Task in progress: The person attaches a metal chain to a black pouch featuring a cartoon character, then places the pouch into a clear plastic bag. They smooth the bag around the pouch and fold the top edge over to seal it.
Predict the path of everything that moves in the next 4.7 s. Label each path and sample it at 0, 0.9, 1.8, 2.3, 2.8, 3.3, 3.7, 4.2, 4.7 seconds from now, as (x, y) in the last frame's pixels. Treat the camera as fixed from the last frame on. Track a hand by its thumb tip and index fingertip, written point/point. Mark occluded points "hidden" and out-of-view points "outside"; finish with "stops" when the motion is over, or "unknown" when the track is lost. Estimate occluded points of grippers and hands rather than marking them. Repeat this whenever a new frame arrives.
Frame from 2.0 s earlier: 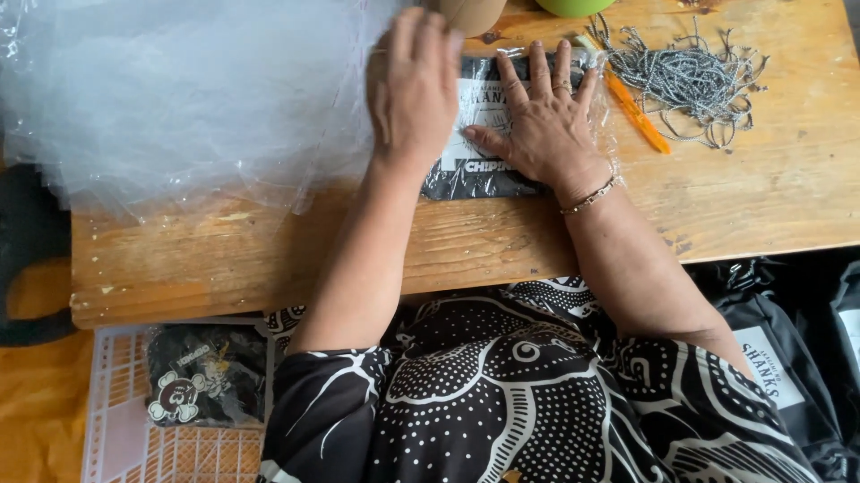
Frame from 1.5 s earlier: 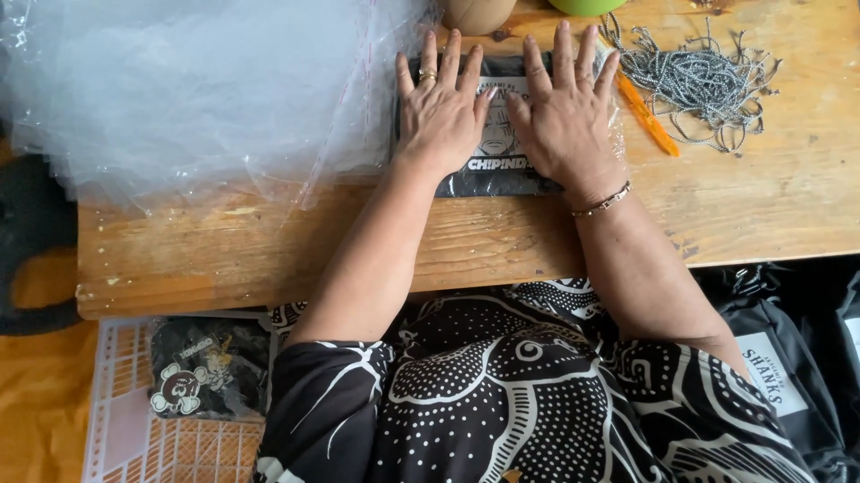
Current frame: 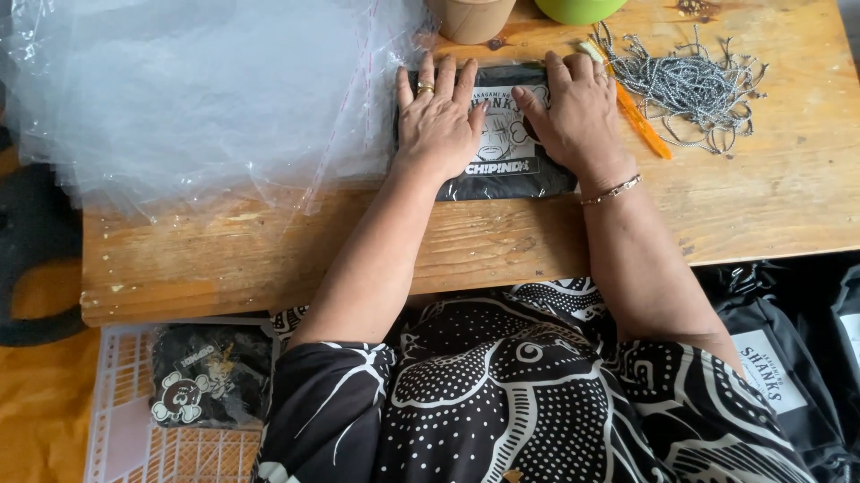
black pouch in clear plastic bag: (500, 131) (499, 129) (500, 129) (500, 129) (500, 129) (499, 129) (521, 43) (515, 124) (505, 124)
left hand: (487, 101)/(472, 58) (486, 98)/(472, 57) (487, 100)/(471, 57) (486, 100)/(472, 58) (486, 98)/(469, 45) (491, 104)/(447, 21) (412, 67)/(383, 2) (434, 43)/(436, 64) (438, 80)/(409, 23)
right hand: (514, 91)/(547, 58) (492, 105)/(518, 56) (509, 96)/(556, 42) (501, 123)/(512, 69) (503, 133)/(505, 47) (507, 129)/(516, 78) (577, 35)/(586, 45) (530, 191)/(529, 171) (569, 115)/(597, 74)

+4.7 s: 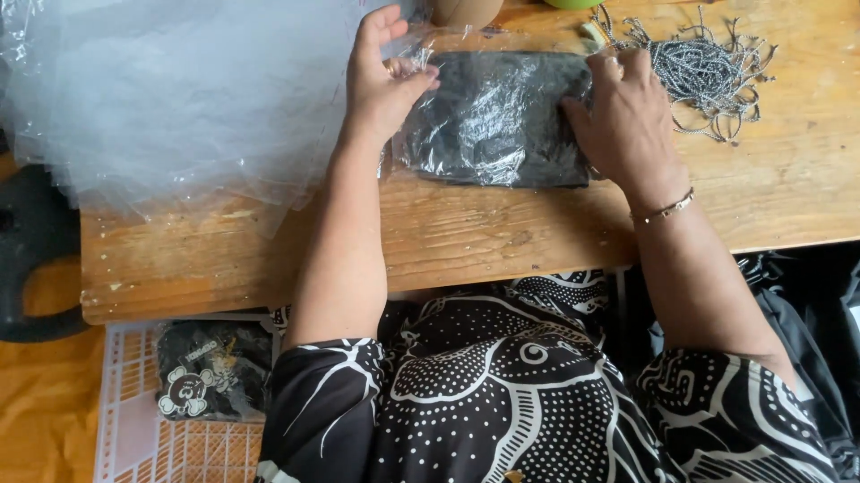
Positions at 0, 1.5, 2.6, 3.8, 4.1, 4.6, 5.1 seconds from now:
left hand: (431, 73)/(399, 14) (440, 66)/(452, 60) (445, 153)/(452, 116) (428, 125)/(420, 127) (418, 117)/(406, 116) (399, 99)/(378, 76) (394, 103)/(381, 74)
right hand: (566, 105)/(594, 62) (580, 56)/(599, 49) (593, 101)/(589, 117) (594, 88)/(588, 108) (592, 88)/(586, 108) (585, 77)/(603, 95) (580, 73)/(615, 68)

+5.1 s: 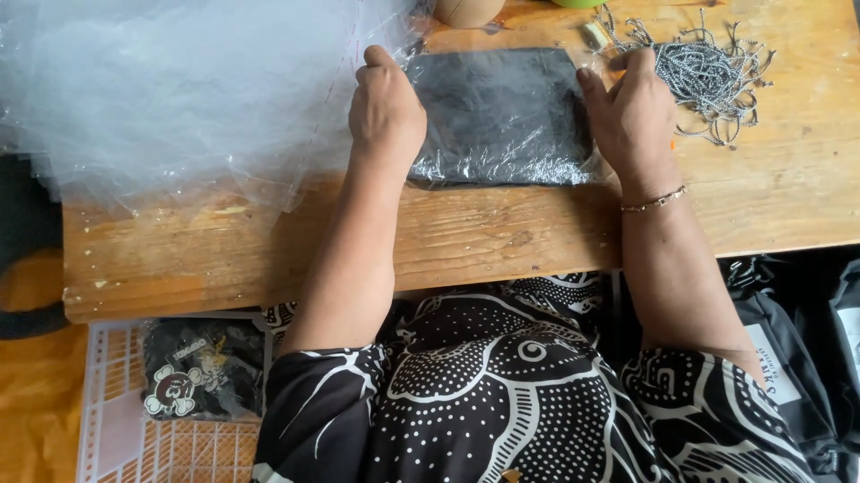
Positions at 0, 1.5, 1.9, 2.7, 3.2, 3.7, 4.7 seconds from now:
left hand: (395, 99)/(382, 68) (550, 90)/(534, 36) (507, 95)/(494, 56) (517, 120)/(492, 65) (505, 110)/(494, 65) (502, 116)/(471, 63) (497, 129)/(458, 68)
right hand: (584, 74)/(618, 69) (502, 115)/(513, 52) (502, 129)/(516, 61) (473, 115)/(493, 53) (526, 99)/(539, 52) (497, 117)/(506, 63) (505, 104)/(526, 51)

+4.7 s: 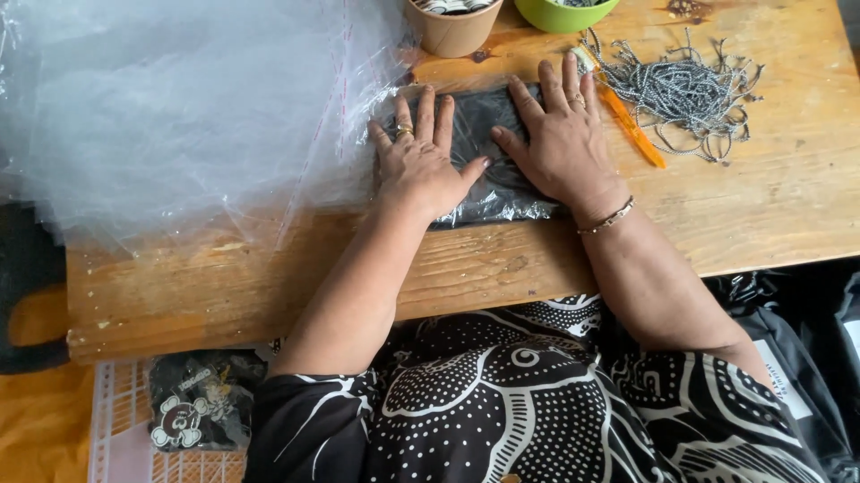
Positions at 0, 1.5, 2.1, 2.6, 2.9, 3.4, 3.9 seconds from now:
black pouch in clear plastic bag: (481, 154) (483, 153) (486, 157) (488, 155) (489, 158) (497, 155) (514, 126)
left hand: (487, 155)/(446, 96) (489, 198)/(448, 99) (468, 230)/(443, 103) (474, 224)/(447, 110) (472, 226)/(450, 105) (483, 219)/(440, 65) (387, 67)/(405, 36)
right hand: (493, 131)/(512, 78) (485, 183)/(498, 99) (493, 158)/(504, 100) (485, 176)/(486, 114) (521, 114)/(531, 74) (514, 124)/(524, 102) (534, 147)/(535, 156)

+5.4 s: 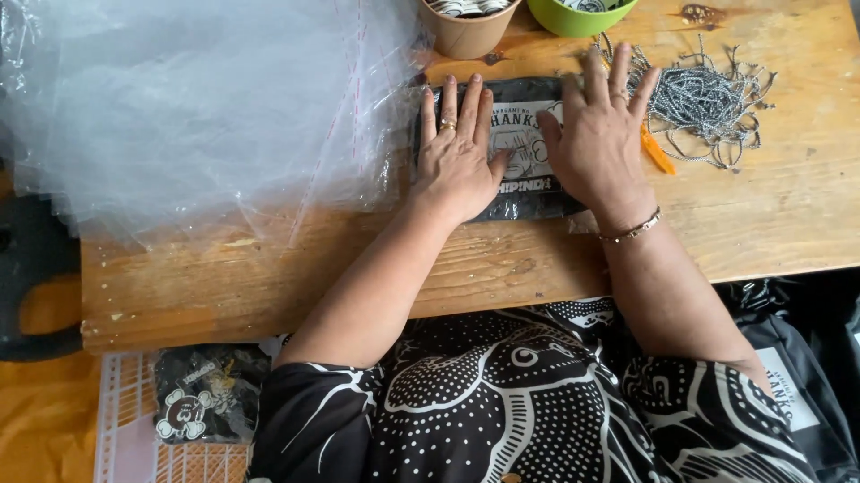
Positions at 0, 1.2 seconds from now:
left hand: (511, 148)/(487, 89) (527, 158)/(499, 95)
right hand: (540, 113)/(561, 89) (531, 121)/(567, 59)

